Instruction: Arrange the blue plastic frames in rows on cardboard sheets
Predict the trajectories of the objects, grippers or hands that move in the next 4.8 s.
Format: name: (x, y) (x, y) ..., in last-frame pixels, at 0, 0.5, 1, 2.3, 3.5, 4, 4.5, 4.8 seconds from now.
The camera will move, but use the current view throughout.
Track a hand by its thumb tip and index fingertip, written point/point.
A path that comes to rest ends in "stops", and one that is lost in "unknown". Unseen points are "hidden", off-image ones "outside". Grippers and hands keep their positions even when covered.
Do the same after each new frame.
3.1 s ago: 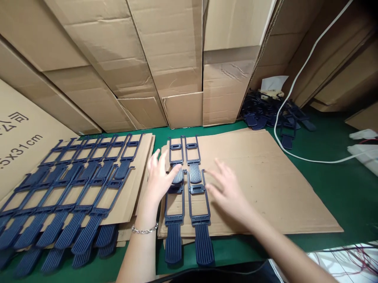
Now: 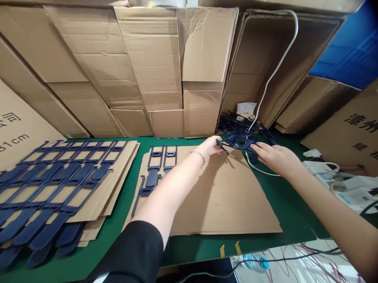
bunch of blue plastic frames: (242, 144) (227, 140) (187, 151) (150, 152) (127, 149) (120, 162) (129, 166) (130, 167)
blue plastic frame: hidden hidden hidden hidden (199, 170) (195, 169) (185, 165) (184, 165)
blue plastic frame: hidden (175, 139) (157, 142) hidden hidden hidden hidden hidden
left hand: (222, 138)/(223, 139) (173, 155)/(168, 145) (157, 149)/(147, 131) (153, 155)/(155, 159) (116, 137)/(121, 153) (101, 153)/(110, 166) (116, 157)/(118, 167) (118, 161)/(119, 167)
right hand: (259, 154)/(252, 146) (244, 170)/(242, 157) (194, 170)/(195, 171) (156, 175)/(161, 176) (205, 187)/(207, 175) (193, 177)/(192, 168) (182, 170)/(180, 163) (181, 170)/(179, 162)

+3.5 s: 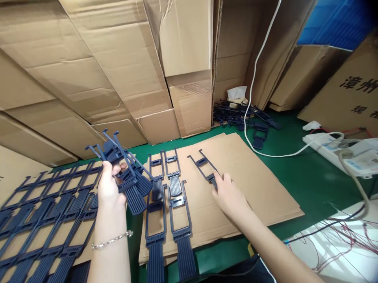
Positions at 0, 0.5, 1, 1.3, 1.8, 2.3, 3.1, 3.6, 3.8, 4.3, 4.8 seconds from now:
bunch of blue plastic frames: (123, 169) (118, 185) (130, 186) (131, 186) (134, 184) (133, 188) (129, 182) (132, 181) (137, 182) (145, 184) (154, 176)
blue plastic frame: (207, 171) (202, 171) (190, 168) (189, 168) (184, 169) stops
blue plastic frame: hidden hidden hidden hidden hidden hidden (231, 173) (216, 165) (209, 163) (203, 162) (204, 166)
left hand: (106, 159)/(116, 175) (94, 180)/(108, 193) (112, 180)/(118, 191) (115, 183)/(119, 191) unknown
right hand: (217, 187)/(216, 174) (202, 180)/(198, 170) (188, 175)/(184, 167) (187, 175)/(183, 167) (148, 200)/(159, 200) (149, 210)/(159, 217) (239, 193)/(240, 194) (216, 178)/(214, 167) (208, 176)/(206, 164) (201, 174)/(200, 163) (169, 202)/(168, 181)

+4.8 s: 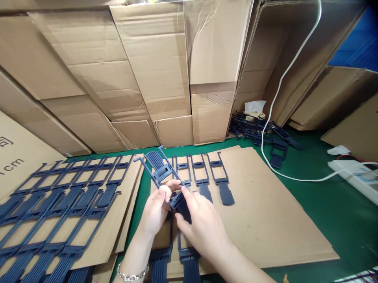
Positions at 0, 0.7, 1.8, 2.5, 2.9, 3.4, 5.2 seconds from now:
blue plastic frame: hidden (254, 171) (237, 173) (241, 176) stops
blue plastic frame: hidden (167, 191) (157, 184) (161, 235) (245, 174) (274, 186) (257, 175)
left hand: (162, 187)/(168, 202) (167, 190)/(171, 182) (158, 185)/(154, 186) (173, 224)/(172, 216) (161, 188)/(172, 195) (156, 187)/(162, 184) (136, 186)/(134, 200)
right hand: (181, 212)/(182, 188) (260, 188)/(259, 180) (241, 180)/(238, 171) (197, 212)/(178, 206) (253, 187)/(249, 176) (283, 190)/(290, 184) (271, 157)/(283, 152)

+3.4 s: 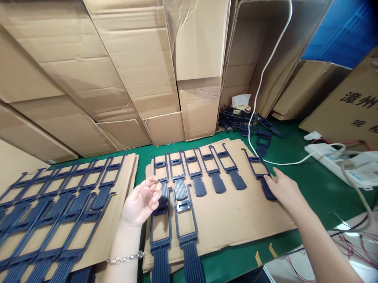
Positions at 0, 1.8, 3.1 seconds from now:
blue plastic frame: (260, 172) (246, 163) (246, 163)
left hand: (150, 183)/(156, 180) (130, 185)/(129, 199) (246, 135)/(249, 134)
right hand: (267, 175)/(273, 169) (257, 146)/(267, 142) (260, 134)/(261, 124)

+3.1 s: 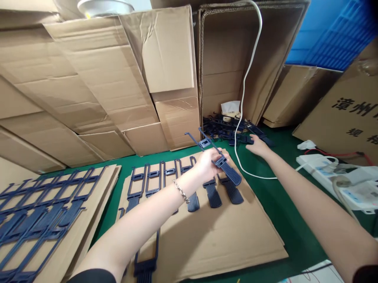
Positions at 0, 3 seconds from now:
bunch of blue plastic frames: (216, 156) outside
left hand: (219, 151)/(222, 150) outside/(83, 266)
right hand: (246, 146)/(248, 135) (284, 239)/(275, 211)

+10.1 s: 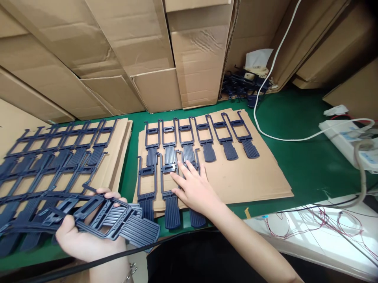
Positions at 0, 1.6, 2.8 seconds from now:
bunch of blue plastic frames: (94, 219) (138, 204) (111, 211)
blue plastic frame: (193, 189) (187, 167) (187, 167)
blue plastic frame: hidden (167, 203) (216, 185)
left hand: (66, 221)/(94, 194) (153, 200)/(160, 179) (120, 208)/(126, 191)
right hand: (173, 190)/(171, 174) (175, 235)/(175, 186) (210, 182)/(217, 159)

